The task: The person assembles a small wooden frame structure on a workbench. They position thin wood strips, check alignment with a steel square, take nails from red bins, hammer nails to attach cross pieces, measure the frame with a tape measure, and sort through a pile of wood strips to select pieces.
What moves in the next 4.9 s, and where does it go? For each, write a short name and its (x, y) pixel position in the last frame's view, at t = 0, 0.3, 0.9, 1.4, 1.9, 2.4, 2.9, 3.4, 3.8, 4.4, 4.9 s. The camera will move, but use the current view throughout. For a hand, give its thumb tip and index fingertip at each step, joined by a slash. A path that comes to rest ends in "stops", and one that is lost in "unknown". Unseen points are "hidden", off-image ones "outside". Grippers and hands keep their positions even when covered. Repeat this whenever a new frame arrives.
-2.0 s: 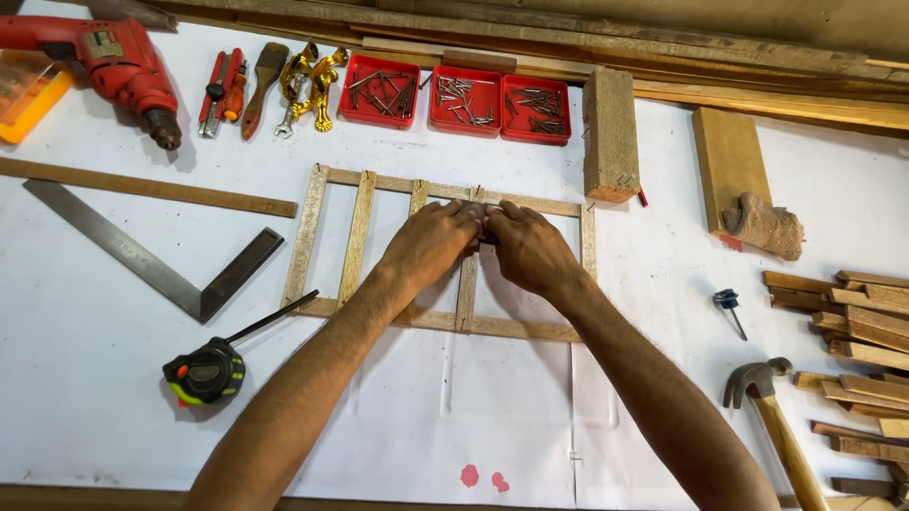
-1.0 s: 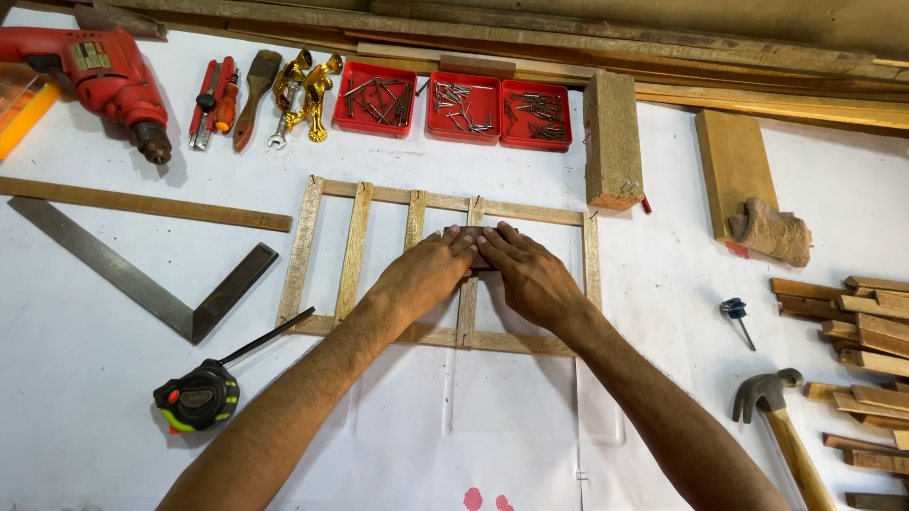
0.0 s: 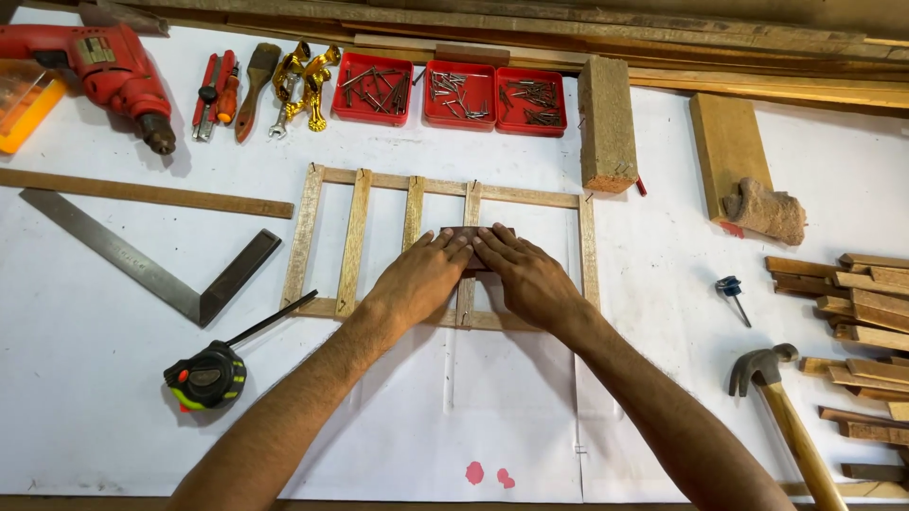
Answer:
folded sandpaper: (474, 246) (468, 225) (467, 275) (473, 215) (467, 274) (470, 228) (511, 241) (721, 316) (693, 321) (681, 337) (681, 337)
left hand: (449, 267)/(465, 246) (444, 247)/(465, 223) (442, 295)/(462, 274) (449, 240)/(465, 219) (443, 299)/(459, 272) (457, 256)/(465, 235) (495, 218)/(484, 213) (700, 291)/(670, 286) (678, 303)/(665, 295) (626, 289)/(613, 265) (364, 296)/(341, 274)
right hand: (510, 267)/(477, 239) (513, 245)/(471, 219) (498, 297)/(473, 267) (510, 233)/(476, 210) (508, 296)/(474, 264) (501, 251)/(476, 222) (537, 235)/(528, 217) (763, 283)/(753, 275) (720, 310)/(728, 307) (668, 288)/(697, 233) (457, 288)/(462, 222)

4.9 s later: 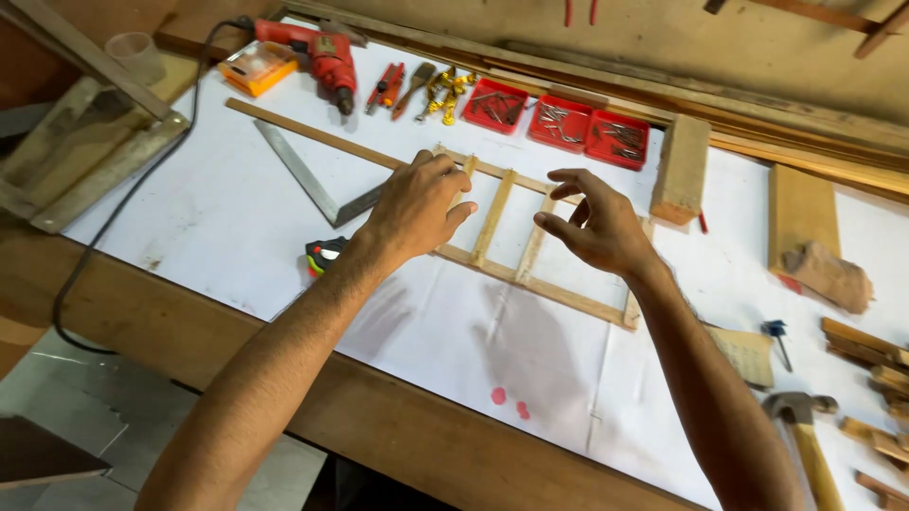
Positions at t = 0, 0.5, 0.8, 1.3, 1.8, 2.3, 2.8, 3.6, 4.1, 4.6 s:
long thin wood strip: (324, 138) (324, 138) (326, 132) (327, 128) (362, 123) (440, 121) (510, 148) (548, 193) (746, 286) (780, 325)
left hand: (473, 210)/(462, 191) (366, 174)/(359, 161) (354, 152)/(355, 133) (350, 133)/(354, 129) (381, 120)/(372, 113) (496, 145)/(483, 139) (538, 189)/(547, 182) (599, 226)/(594, 217) (706, 281)/(727, 265) (721, 307)/(739, 295)
right hand: (539, 220)/(555, 178) (405, 170)/(411, 155) (403, 163)/(411, 149) (414, 151)/(419, 147) (500, 142)/(497, 142) (585, 197)/(582, 200) (635, 252)/(646, 232) (665, 270)/(652, 268) (782, 341)/(790, 325) (789, 356)/(798, 337)

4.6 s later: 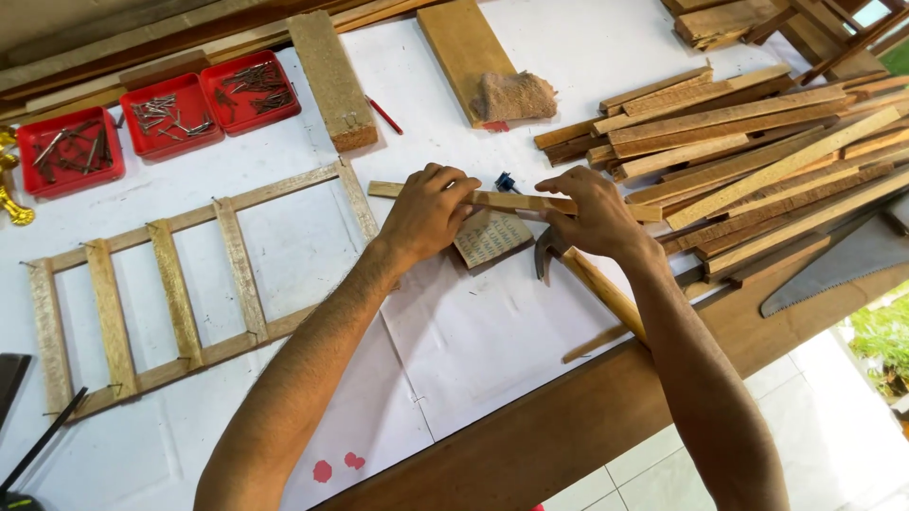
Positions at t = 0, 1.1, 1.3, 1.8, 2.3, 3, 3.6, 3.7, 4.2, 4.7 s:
black and green tape measure: (17, 504) (17, 504) outside outside (133, 377) (438, 233) (444, 236) (443, 235) (434, 199) (396, 155)
left hand: (469, 210)/(475, 186) outside outside outside (142, 438)/(57, 378) (270, 281)/(260, 280) (270, 288)/(257, 289) (271, 287)/(260, 288) (279, 238)/(267, 240) (266, 193)/(253, 191)
right hand: (543, 215)/(540, 192) outside outside outside (114, 467)/(89, 375) (416, 257)/(417, 237) (429, 250)/(424, 232) (427, 251)/(422, 232) (414, 216)/(413, 196) (383, 172)/(392, 151)

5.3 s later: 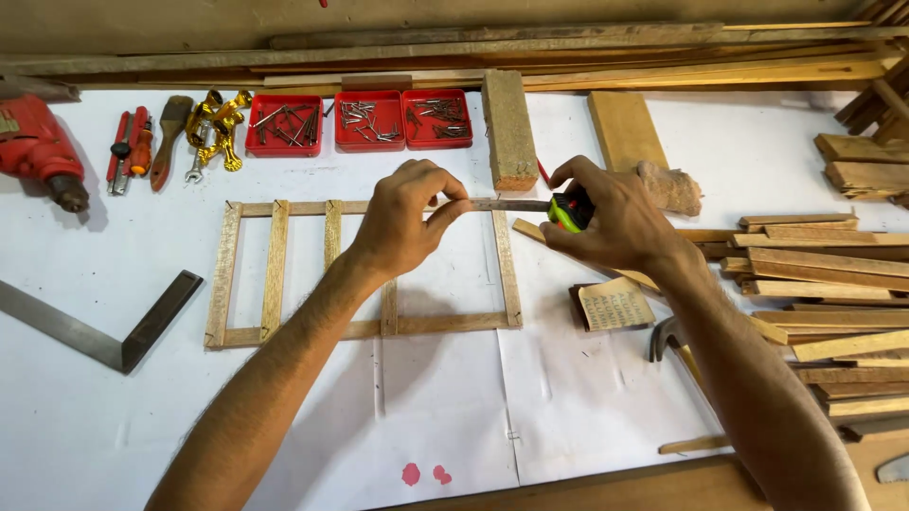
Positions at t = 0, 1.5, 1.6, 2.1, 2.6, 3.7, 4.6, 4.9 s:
black and green tape measure: (571, 212) (590, 203) stops
steel try square: (78, 336) (78, 336) (78, 336) (78, 336) (111, 342) (127, 281) (551, 195) (559, 202)
left hand: (472, 206)/(459, 199) (481, 218)/(471, 193) (441, 224)/(430, 198) (149, 320)/(124, 303) (89, 373)/(70, 340) (66, 293)/(93, 279) (542, 229)/(540, 203) (557, 231)/(551, 210)
right hand: (548, 230)/(557, 187) (533, 197)/(548, 159) (507, 210)/(515, 171) (231, 346)/(226, 312) (178, 356)/(137, 336) (200, 371)/(158, 348) (580, 272)/(574, 245) (592, 266)/(586, 240)

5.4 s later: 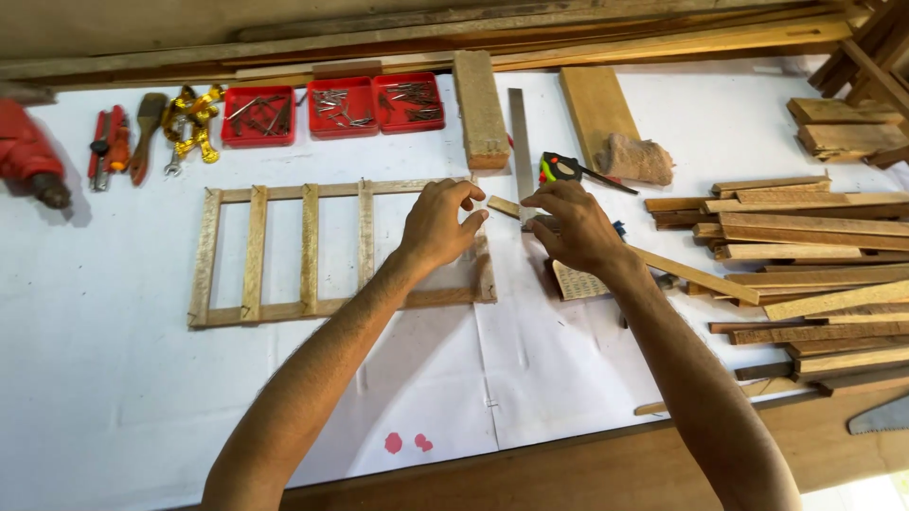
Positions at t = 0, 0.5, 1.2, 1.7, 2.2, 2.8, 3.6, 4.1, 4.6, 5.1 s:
long thin wood strip: (635, 255) (635, 255) (635, 255) (635, 255) (635, 255) (635, 255) (635, 255) (635, 255) (607, 237) (616, 237)
ladder-like wooden frame: (344, 247) (344, 247) (333, 248) (260, 279) (206, 293) (185, 291) stops
left hand: (485, 216)/(479, 201) (323, 247)/(309, 232) (249, 268)/(228, 255) (164, 308)/(145, 299) (108, 325)/(86, 312) (188, 267)/(157, 247) (308, 261)/(288, 225) (533, 235)/(534, 201) (543, 217)/(551, 204) (556, 193)/(551, 192)
right hand: (529, 226)/(524, 205) (382, 247)/(387, 229) (343, 256)/(363, 222) (266, 287)/(289, 247) (205, 303)/(233, 261) (297, 259)/(321, 227) (398, 270)/(413, 229) (609, 243)/(620, 222) (635, 247)/(628, 231) (706, 263)/(695, 257)

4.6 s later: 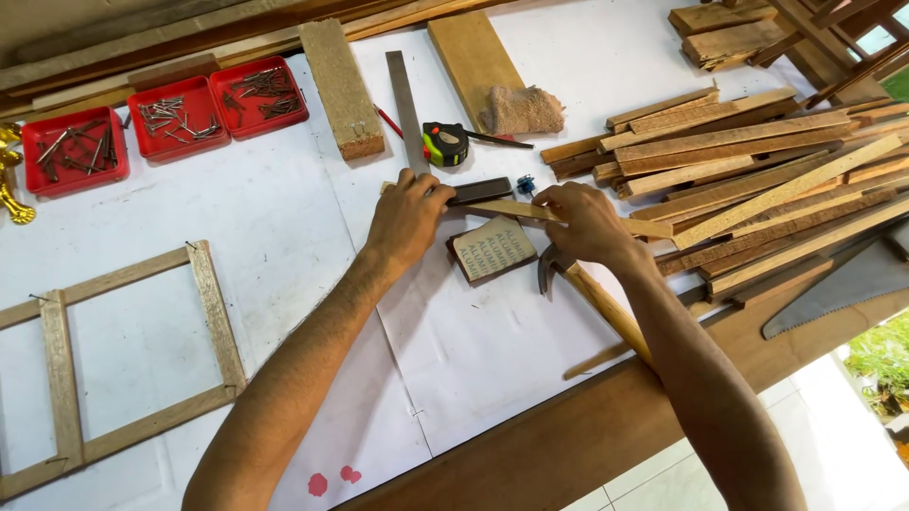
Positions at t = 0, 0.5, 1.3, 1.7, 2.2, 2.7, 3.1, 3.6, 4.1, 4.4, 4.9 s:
long thin wood strip: (523, 210) (527, 222) (147, 293) (31, 338) (149, 304) (330, 274) (328, 282) (321, 284) (324, 289) (321, 282) (319, 274)
left hand: (443, 211)/(449, 195) (441, 191)/(437, 189) outside outside (51, 264)/(89, 243) (322, 262)/(302, 232) (312, 278)/(301, 247) (307, 287)/(295, 256) (299, 280)/(289, 247) (301, 277)/(290, 243) (303, 269)/(286, 237)
right hand: (547, 223)/(537, 206) (614, 234)/(603, 229) (233, 308)/(216, 298) (93, 384)/(77, 345) (167, 356)/(165, 346) (323, 285)/(325, 263) (316, 290)/(322, 251) (300, 295)/(300, 253) (314, 299)/(317, 257) (308, 293)/(312, 252) (305, 280)/(310, 243)

